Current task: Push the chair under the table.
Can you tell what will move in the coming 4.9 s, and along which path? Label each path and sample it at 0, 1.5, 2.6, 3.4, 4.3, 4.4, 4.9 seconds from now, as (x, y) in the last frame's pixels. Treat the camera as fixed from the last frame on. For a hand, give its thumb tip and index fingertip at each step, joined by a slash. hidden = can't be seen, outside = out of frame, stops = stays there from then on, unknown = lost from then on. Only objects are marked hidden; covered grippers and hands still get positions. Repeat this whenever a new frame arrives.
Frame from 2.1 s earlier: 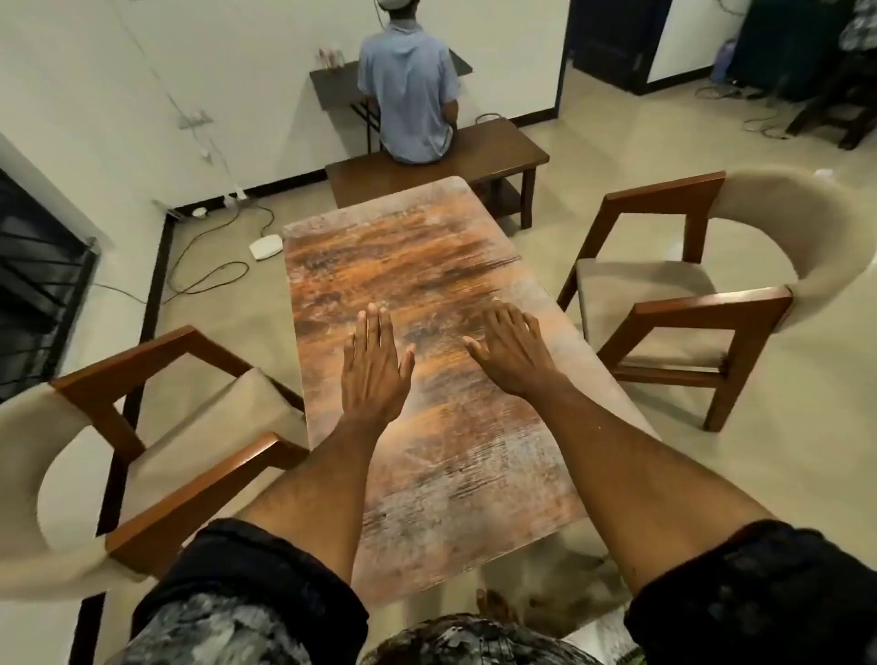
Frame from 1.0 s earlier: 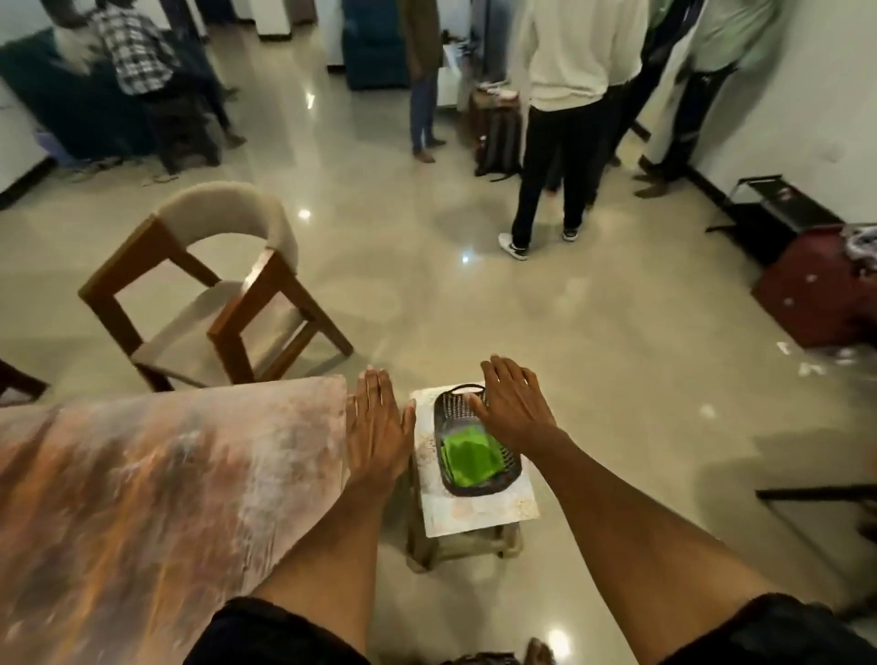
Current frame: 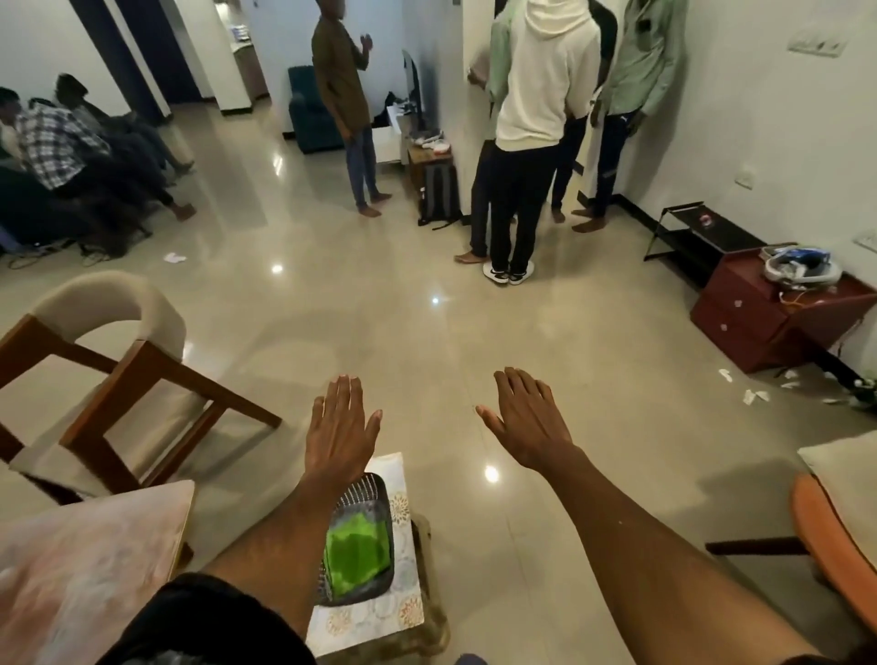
left hand: (374, 410)/(350, 377) (339, 266)/(310, 267) (223, 252)/(194, 256) (136, 275)/(106, 285) (77, 283)/(68, 319) (76, 282)/(73, 319) (93, 270)/(100, 314)
right hand: (483, 404)/(501, 385) (372, 247)/(374, 242) (249, 231)/(248, 235) (149, 247)/(142, 248) (80, 265)/(65, 270) (71, 269)/(55, 275) (85, 281)/(70, 292)

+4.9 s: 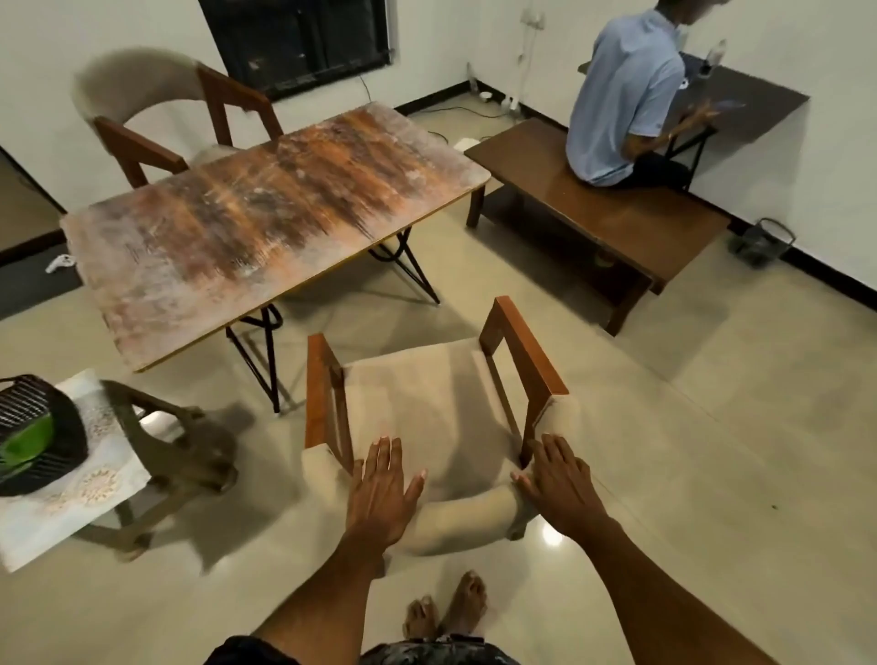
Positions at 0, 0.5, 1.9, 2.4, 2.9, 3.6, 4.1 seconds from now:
wooden armchair with beige upholstery: (428, 425) (434, 429) (469, 416) (454, 399) (441, 384) (419, 360) (418, 364)
left hand: (421, 468)/(393, 437) (453, 559)/(423, 490) (565, 478)/(508, 439) unknown
right hand: (513, 473)/(531, 449) (519, 526)/(513, 457) (610, 446)/(570, 395) unknown

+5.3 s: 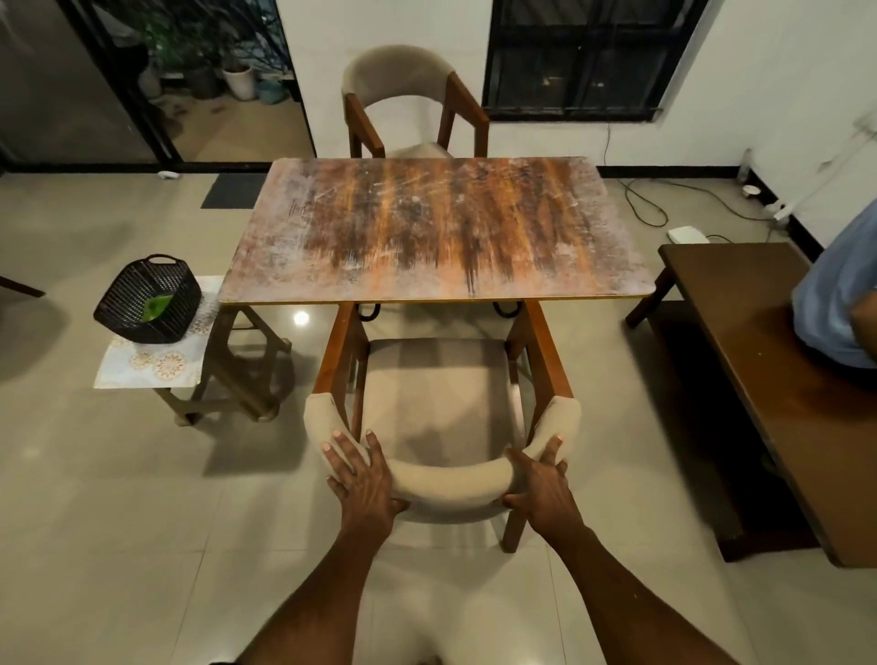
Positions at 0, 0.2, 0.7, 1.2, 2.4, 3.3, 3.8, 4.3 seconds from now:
wooden armchair with beige upholstery: (441, 418) (439, 416) (399, 376) stops
left hand: (412, 502)/(364, 435) (432, 503)/(384, 427) (646, 363)/(606, 306) (728, 277)/(700, 226) (757, 141)/(723, 116) (665, 88)/(638, 72) (626, 66)/(601, 52) (597, 55)/(573, 45)
right hand: (498, 512)/(507, 451) (516, 479)/(531, 436) (708, 354)/(725, 330) (818, 273)/(829, 256) (782, 140)/(781, 129) (691, 82)/(687, 72) (648, 57)/(643, 48) (616, 46)/(611, 40)

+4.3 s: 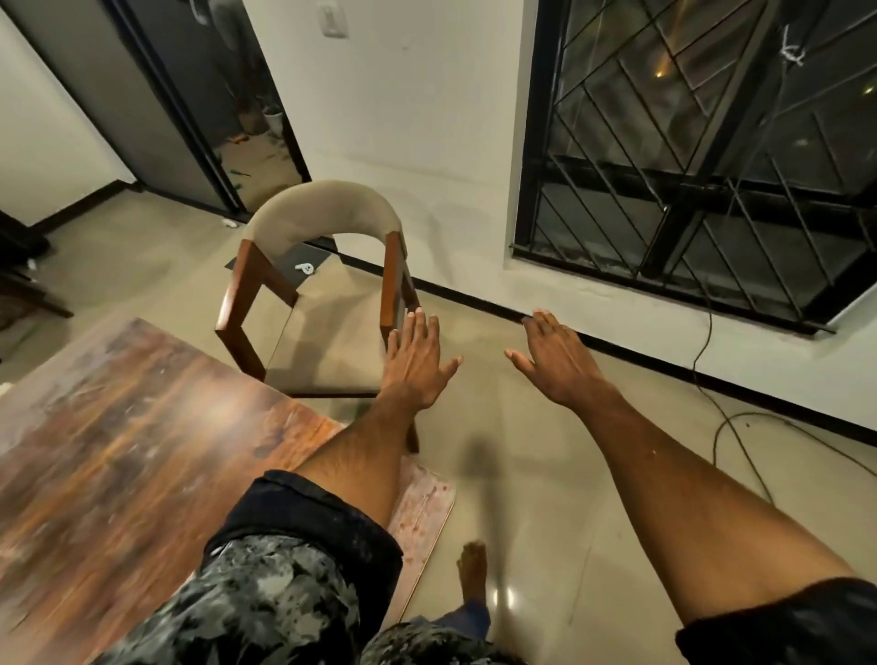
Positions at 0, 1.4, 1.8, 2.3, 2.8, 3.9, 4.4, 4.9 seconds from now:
left hand: (459, 353)/(430, 313) (442, 211)/(407, 201) (414, 186)/(382, 182) (387, 185)/(354, 190) (395, 187)/(366, 198) (341, 198)/(320, 218) (342, 202)/(329, 223) (360, 175)/(334, 200)
right hand: (509, 347)/(530, 316) (465, 196)/(465, 181) (429, 161)/(428, 152) (392, 156)/(383, 152) (395, 167)/(377, 163) (330, 176)/(308, 176) (321, 191)/(300, 199) (327, 183)/(305, 199)

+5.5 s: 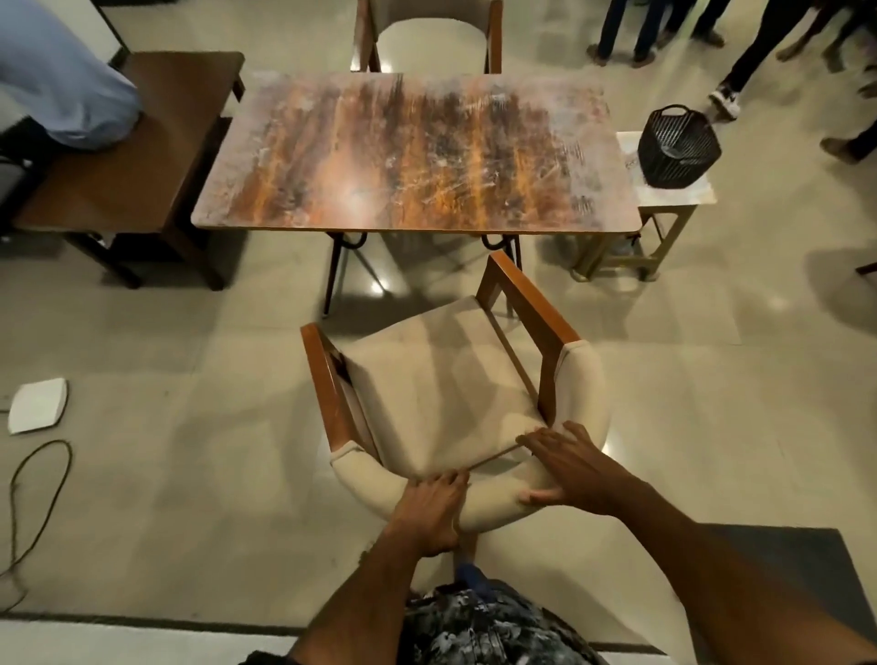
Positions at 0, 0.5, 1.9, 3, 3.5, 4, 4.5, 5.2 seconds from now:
wooden armchair with beige upholstery: (445, 398) (444, 394) (414, 388) (421, 377) (420, 347) (421, 345) (415, 345) (458, 264)
left hand: (463, 538)/(467, 469) (450, 532)/(461, 490) (330, 454)/(268, 428) (377, 484)/(367, 406) (373, 442)/(371, 368) (377, 435)/(369, 357) (366, 428)/(360, 350) (486, 251)/(475, 193)
right hand: (520, 496)/(520, 441) (538, 519)/(524, 472) (470, 500)/(481, 457) (467, 478)/(465, 436) (469, 430)/(467, 392) (454, 418)/(457, 383) (440, 418)/(445, 380) (555, 239)/(575, 220)

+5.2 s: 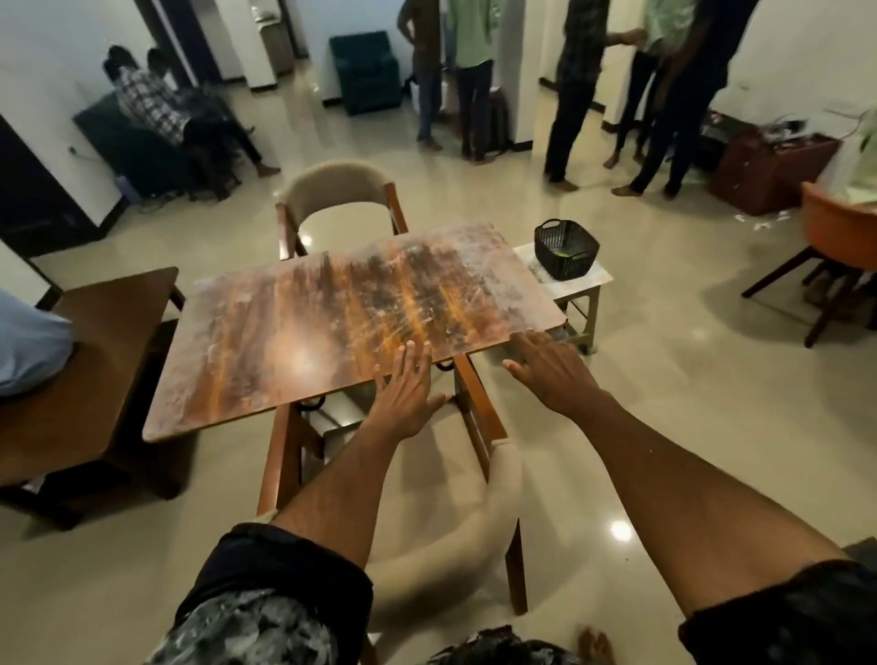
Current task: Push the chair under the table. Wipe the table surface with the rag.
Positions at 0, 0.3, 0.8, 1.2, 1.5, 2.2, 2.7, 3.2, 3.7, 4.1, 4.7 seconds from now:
left hand: (449, 391)/(424, 343) (525, 353)/(501, 315) (593, 315)/(571, 284) (598, 286)/(579, 261) (610, 269)/(594, 248) (617, 234)/(596, 219) (604, 227)/(582, 217) (594, 211)/(575, 201) (585, 199)/(565, 193) (583, 217)/(565, 210) (565, 261)/(558, 265)
right hand: (505, 363)/(514, 343) (592, 329)/(595, 318) (661, 294)/(662, 283) (669, 273)/(666, 261) (674, 253)/(674, 242) (654, 220)/(650, 218) (645, 211)/(640, 209) (627, 195)/(621, 192) (603, 188)/(597, 186) (592, 209)/(585, 208) (569, 249)/(559, 245)

